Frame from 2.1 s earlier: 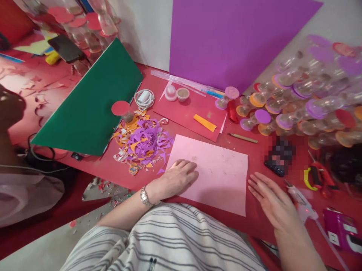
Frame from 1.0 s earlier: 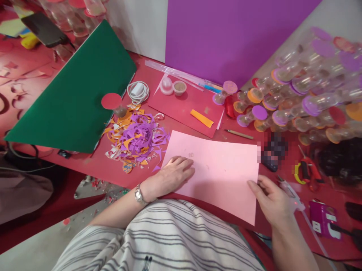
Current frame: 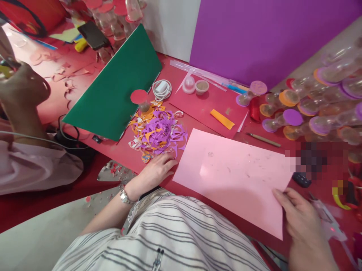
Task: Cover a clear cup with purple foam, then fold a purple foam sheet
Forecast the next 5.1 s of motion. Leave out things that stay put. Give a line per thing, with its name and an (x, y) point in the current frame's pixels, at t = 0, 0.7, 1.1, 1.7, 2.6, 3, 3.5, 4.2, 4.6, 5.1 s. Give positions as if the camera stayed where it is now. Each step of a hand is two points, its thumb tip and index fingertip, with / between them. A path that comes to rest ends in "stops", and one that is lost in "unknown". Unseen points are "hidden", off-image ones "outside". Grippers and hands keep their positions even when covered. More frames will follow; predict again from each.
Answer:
pink paper sheet: (236, 176) (238, 178) (233, 180) (227, 176) (221, 173) (219, 172) (214, 171) stops
clear dome-shaped plastic cup: (189, 84) (189, 84) (189, 84) (189, 84) (189, 84) (189, 84) (189, 84) (189, 84) (189, 84) (189, 74)
left hand: (173, 170)/(177, 165) (171, 161)/(172, 165) (169, 163)/(172, 163) (167, 160)/(167, 163) (195, 162)/(194, 165) (190, 164)/(190, 165) (181, 156)/(180, 156) (195, 95)/(201, 78) (190, 71)/(191, 51) (190, 90)/(191, 79)
right hand: (270, 190)/(274, 192) (275, 189)/(277, 192) (268, 191)/(272, 192) (263, 189)/(264, 191) (256, 185)/(254, 189) (262, 188)/(263, 187) (242, 146)/(242, 143) (235, 120)/(231, 118) (237, 121)/(237, 114) (223, 113)/(223, 111)

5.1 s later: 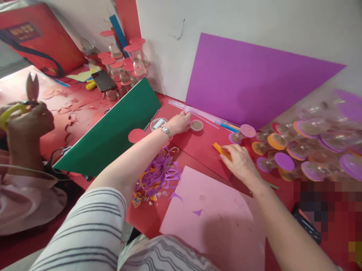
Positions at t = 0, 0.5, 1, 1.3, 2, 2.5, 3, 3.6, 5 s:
clear dome-shaped plastic cup: (187, 115) (187, 115) (179, 115) (182, 111) (175, 113) (171, 114) stops
small clear cup of sand: (197, 126) (197, 126) (197, 127) (196, 126) (179, 111) stops
left hand: (188, 128)/(188, 118) (188, 127)/(188, 120) (178, 121)/(178, 115) (181, 119)/(181, 114) unknown
right hand: (220, 153)/(219, 149) (218, 151)/(217, 146) (195, 136)/(197, 119) (193, 131)/(193, 118) (177, 116)/(178, 105) (199, 145)/(197, 137) (226, 229)/(223, 212) (243, 249)/(240, 229) (156, 173)/(158, 156)

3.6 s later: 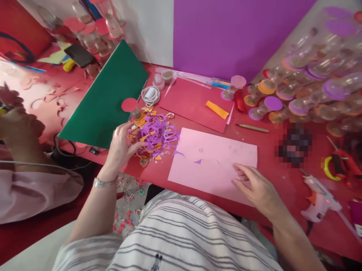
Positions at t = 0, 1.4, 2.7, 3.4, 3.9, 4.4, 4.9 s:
pile of purple and orange foam scraps: (154, 135) (154, 136) (209, 158) (206, 159) stops
bunch of orange foam offcuts: hidden hidden (153, 115) (153, 115) (153, 115) (153, 125) (155, 128)
left hand: (144, 141)/(135, 123) (149, 147)/(147, 130) (196, 173)/(204, 149) (164, 154)/(153, 133) (162, 133)/(156, 118) (161, 129)/(161, 124) (147, 122)/(149, 120)
right hand: (236, 177)/(233, 166) (155, 139)/(154, 125) (222, 169)/(224, 151) (251, 183)/(252, 170) (247, 186)/(249, 174) stops

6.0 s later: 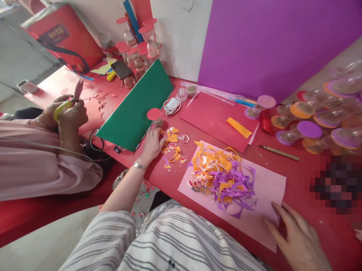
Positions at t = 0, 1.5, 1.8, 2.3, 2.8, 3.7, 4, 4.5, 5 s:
bunch of orange foam offcuts: (170, 137) (218, 156) (235, 167) hidden hidden hidden hidden hidden hidden
bunch of tiny orange and white foam bits: (174, 156) (174, 156) (174, 156) (172, 152) (181, 154) (221, 168) hidden hidden hidden
left hand: (165, 137)/(162, 130) (218, 152)/(214, 152) (247, 170)/(244, 162) (171, 154)/(166, 139) (188, 155)/(186, 149) (240, 178)/(228, 171) (208, 183)/(208, 158) (190, 161)/(188, 134) (186, 163)/(192, 148)

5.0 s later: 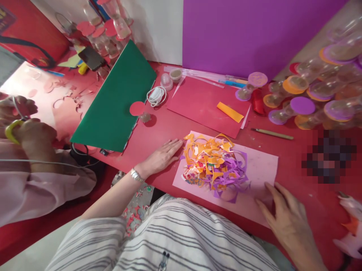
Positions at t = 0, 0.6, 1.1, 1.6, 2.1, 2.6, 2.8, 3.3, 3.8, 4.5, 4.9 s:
left hand: (178, 157)/(183, 142) (177, 151)/(179, 149) (186, 146)/(186, 147) (179, 148)/(182, 146) (179, 146)/(179, 147) (193, 142)/(192, 147) (173, 145)/(174, 148) (176, 141)/(180, 131) (179, 139)/(179, 141) (168, 148)/(170, 146) (180, 142)/(183, 142)

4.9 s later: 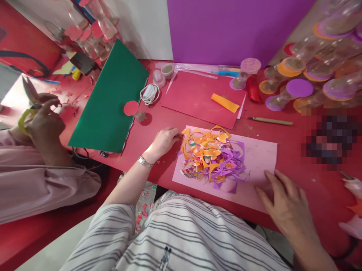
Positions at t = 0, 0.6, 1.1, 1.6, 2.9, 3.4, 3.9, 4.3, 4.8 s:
left hand: (177, 138)/(180, 138) (175, 150)/(176, 153) (191, 144)/(193, 146) (175, 142)/(181, 141) (172, 159)/(173, 163) (184, 155)/(188, 158) (166, 145)/(170, 144) (156, 158)/(159, 159) (167, 158)/(169, 159)

